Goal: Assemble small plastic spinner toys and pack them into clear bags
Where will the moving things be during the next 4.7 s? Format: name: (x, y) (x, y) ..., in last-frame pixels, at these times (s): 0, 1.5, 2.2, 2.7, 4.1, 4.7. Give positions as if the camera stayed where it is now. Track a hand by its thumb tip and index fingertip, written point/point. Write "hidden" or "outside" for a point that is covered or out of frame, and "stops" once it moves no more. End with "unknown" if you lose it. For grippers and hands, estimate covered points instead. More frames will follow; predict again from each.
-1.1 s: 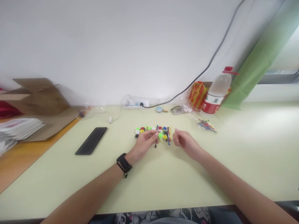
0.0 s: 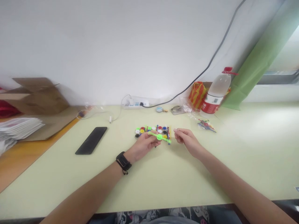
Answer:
green plastic spinner: (159, 137) (171, 163) (192, 137) hidden (193, 136) (193, 136)
yellow spinner stick: (170, 133) (170, 133) (170, 133) (170, 133) (170, 133) (177, 132)
left hand: (159, 135)/(160, 136) (171, 158)/(171, 159) (160, 143)/(162, 140) (156, 150)/(160, 140) (157, 142)/(160, 139) (157, 141)/(160, 139)
right hand: (173, 130)/(179, 140) (170, 160)/(171, 158) (191, 131)/(190, 129) (175, 137)/(173, 135) (173, 139)/(173, 136) (180, 130)/(175, 131)

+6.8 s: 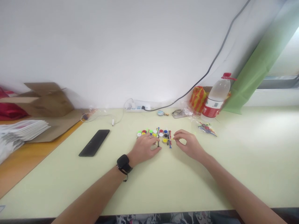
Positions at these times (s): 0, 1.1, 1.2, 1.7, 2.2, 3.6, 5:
yellow spinner disc: (165, 141) (164, 149) (164, 150) (165, 153) stops
yellow spinner stick: (172, 139) (169, 145) (168, 145) (163, 152) (164, 153) stops
left hand: (160, 148)/(160, 143) (165, 153)/(165, 149) (165, 153)/(164, 151) (166, 156)/(166, 153) (165, 154)/(164, 155) (162, 144)/(161, 145) (164, 150)/(165, 149)
right hand: (177, 140)/(173, 142) (176, 142)/(173, 144) (175, 142)/(173, 143) (167, 150)/(168, 149) (167, 153)/(168, 153) (175, 141)/(181, 151) (175, 143)/(179, 151)

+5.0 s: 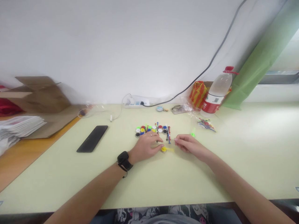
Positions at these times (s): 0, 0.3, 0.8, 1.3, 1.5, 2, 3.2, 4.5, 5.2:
yellow spinner disc: (164, 149) (164, 149) (164, 149) (164, 149) (164, 149) (164, 149) (164, 149) (169, 151) (183, 132)
yellow spinner stick: (164, 149) (164, 149) (164, 149) (164, 149) (164, 149) (164, 149) (164, 149) (170, 151) (185, 132)
left hand: (163, 145)/(163, 144) (163, 145)/(163, 144) (161, 143)/(163, 144) (162, 143)/(163, 145) (161, 143)/(163, 144) (161, 143)/(163, 144) (161, 143)/(163, 145) (159, 153)/(164, 154) (162, 150)/(162, 153)
right hand: (173, 139)/(178, 146) (174, 139)/(178, 147) (174, 139)/(177, 146) (173, 139)/(177, 147) (173, 139)/(177, 147) (173, 139)/(177, 147) (173, 139)/(177, 147) (169, 154)/(168, 154) (182, 132)/(183, 132)

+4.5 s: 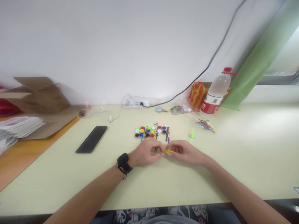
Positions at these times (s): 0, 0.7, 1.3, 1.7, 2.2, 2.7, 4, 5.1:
yellow spinner disc: (168, 151) (182, 132) (187, 134) stops
yellow spinner stick: (170, 151) (184, 132) (187, 134) stops
black spinner stick: (166, 136) (166, 136) (166, 136) (166, 136) (170, 138) (170, 138) (167, 142) (170, 147)
left hand: (159, 154)/(163, 154) (162, 151)/(161, 153) (164, 149)/(166, 146) (167, 154)/(171, 146) (164, 151)/(168, 147) (164, 151)/(167, 148) (160, 147)/(165, 149) (162, 150)/(161, 153)
right hand: (168, 155)/(167, 155) (181, 133)/(183, 133) (184, 134)/(185, 136) (171, 148)/(165, 142) (174, 145)/(170, 138) (174, 144)/(171, 137) (173, 147)/(165, 144) (177, 138)/(174, 136)

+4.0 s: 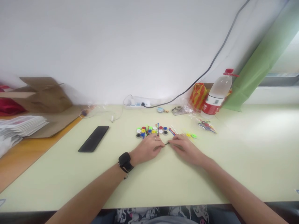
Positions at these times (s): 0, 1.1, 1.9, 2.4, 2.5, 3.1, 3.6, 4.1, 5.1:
black spinner stick: (169, 142) (172, 147) (171, 147) (166, 137) (164, 133) (164, 132) (164, 133) (164, 133) (165, 137)
black spinner disc: (165, 132) (165, 132) (165, 132) (165, 132) (165, 132) (165, 132) (165, 132) (165, 132) (165, 143)
left hand: (162, 147)/(166, 149) (163, 150)/(163, 153) (163, 148)/(162, 151) (158, 141)/(158, 142) (156, 140)/(156, 141) (156, 139)/(159, 139) (155, 139)/(158, 140) (156, 138)/(161, 136) (157, 137)/(164, 134)
right hand: (174, 147)/(167, 144) (179, 138)/(176, 136) (178, 138)/(177, 140) (179, 135)/(179, 141) (179, 135)/(179, 141) (177, 139)/(179, 145) (176, 141)/(180, 146) (176, 141)/(179, 147) (172, 151)/(167, 147)

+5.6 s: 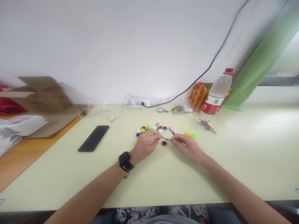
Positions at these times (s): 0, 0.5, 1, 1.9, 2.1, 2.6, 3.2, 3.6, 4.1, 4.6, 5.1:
black spinner stick: (166, 139) (164, 142) (166, 144) (165, 143) (164, 144) (164, 150) stops
black spinner disc: (164, 143) (164, 143) (164, 144) (164, 143) (164, 144) (165, 150) stops
left hand: (159, 138)/(164, 138) (158, 142)/(164, 142) (164, 148)/(167, 147) (162, 145)/(167, 137) (164, 148)/(167, 142) (166, 154)/(165, 152) (162, 143)/(165, 138) (158, 136)/(161, 136) (156, 134)/(157, 135) (157, 136)/(159, 138) (158, 137)/(159, 140)
right hand: (174, 142)/(171, 142) (173, 143)/(168, 144) (173, 143)/(169, 145) (171, 146)/(169, 147) (173, 146)/(169, 148) (173, 151)/(171, 152) (176, 143)/(179, 153) (182, 135)/(187, 148) (176, 133)/(175, 135) (178, 134)/(175, 134) (177, 137)/(171, 133)

